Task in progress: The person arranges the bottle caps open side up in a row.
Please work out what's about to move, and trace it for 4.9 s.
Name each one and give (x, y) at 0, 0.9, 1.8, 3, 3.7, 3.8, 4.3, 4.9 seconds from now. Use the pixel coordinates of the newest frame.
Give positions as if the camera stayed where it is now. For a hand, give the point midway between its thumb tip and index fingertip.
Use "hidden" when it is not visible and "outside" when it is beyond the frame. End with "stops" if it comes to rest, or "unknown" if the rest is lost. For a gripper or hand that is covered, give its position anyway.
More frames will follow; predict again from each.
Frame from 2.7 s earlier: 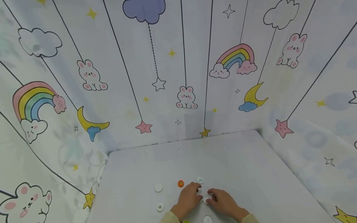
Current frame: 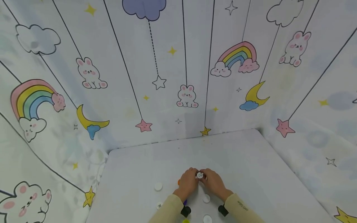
white bottle cap with gray print: (200, 175) (202, 175) (201, 175) (202, 178) (202, 183) (202, 183) (202, 184) hidden
left hand: (199, 177) (202, 176) (201, 175) (201, 179) (200, 185) (201, 185) (201, 187) (186, 181)
right hand: (201, 177) (202, 177) (202, 175) (203, 180) (203, 184) (203, 184) (203, 185) (200, 181)

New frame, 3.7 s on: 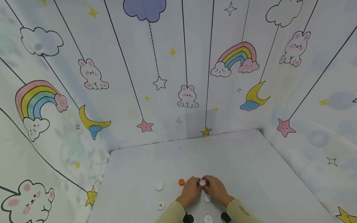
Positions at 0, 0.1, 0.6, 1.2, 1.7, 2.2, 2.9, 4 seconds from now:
left hand: (201, 184) (201, 185) (201, 187) (187, 180) (181, 183) (181, 184) (181, 184) (182, 179)
right hand: (203, 184) (204, 184) (204, 185) (201, 180) (189, 182) (186, 184) (184, 185) (183, 180)

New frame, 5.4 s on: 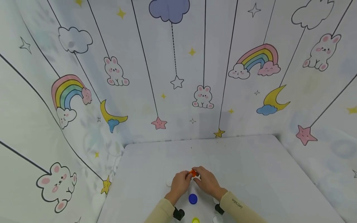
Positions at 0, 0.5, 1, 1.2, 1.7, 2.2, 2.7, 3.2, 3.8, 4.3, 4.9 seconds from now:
orange bottle cap: (194, 173) (193, 175) (192, 177) (192, 177) (192, 182) stops
left hand: (193, 176) (193, 175) (192, 178) (192, 178) (191, 182) (191, 185) (190, 185) (194, 191) (191, 202) stops
right hand: (194, 175) (194, 177) (193, 179) (193, 179) (193, 183) (193, 185) (195, 184) (197, 191) (196, 199) stops

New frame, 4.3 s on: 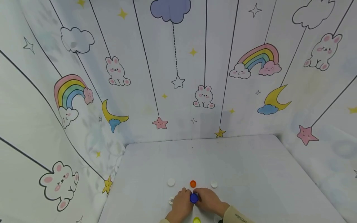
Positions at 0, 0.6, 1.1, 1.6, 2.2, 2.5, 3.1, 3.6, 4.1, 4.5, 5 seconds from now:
blue bottle cap: (194, 198) (195, 197) (194, 193) (193, 190) (193, 188) (194, 187) (194, 189) (195, 189) (194, 191) (195, 193) (196, 198)
left hand: (192, 200) (194, 200) (193, 195) (193, 192) (194, 190) (193, 190) (193, 191) (194, 190) (195, 193) (195, 196) (196, 200)
right hand: (195, 200) (196, 200) (195, 196) (194, 192) (195, 189) (194, 188) (194, 192) (195, 191) (194, 193) (195, 195) (198, 200)

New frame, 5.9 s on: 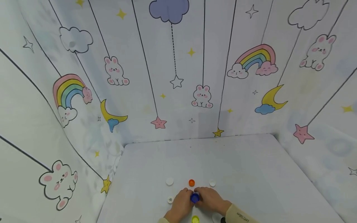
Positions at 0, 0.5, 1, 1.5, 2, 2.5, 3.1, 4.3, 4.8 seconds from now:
white bottle cap with square code mark: (170, 200) (170, 200) (170, 200) (170, 200) (171, 199) (171, 197) (169, 194) stops
left hand: (194, 200) (183, 195) (173, 199) (172, 201) (171, 202) (172, 199) (171, 196) (170, 191) (170, 196)
right hand: (196, 200) (191, 195) (180, 197) (175, 198) (174, 201) (173, 199) (171, 196) stops

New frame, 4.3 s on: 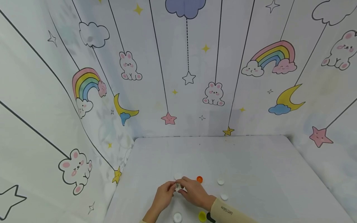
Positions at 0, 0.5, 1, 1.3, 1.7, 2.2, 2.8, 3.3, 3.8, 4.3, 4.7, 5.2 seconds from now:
white bottle cap with square code mark: (177, 186) (178, 189) (179, 195) stops
left hand: (178, 186) (177, 192) (178, 198) (179, 200) (178, 200) (172, 189) (176, 180) (177, 179) (177, 180) (176, 177) (176, 175) (177, 172)
right hand: (177, 189) (178, 191) (180, 197) (180, 198) (180, 198) (184, 187) (183, 178) (181, 179) (180, 179) (180, 176) (179, 174) (179, 172)

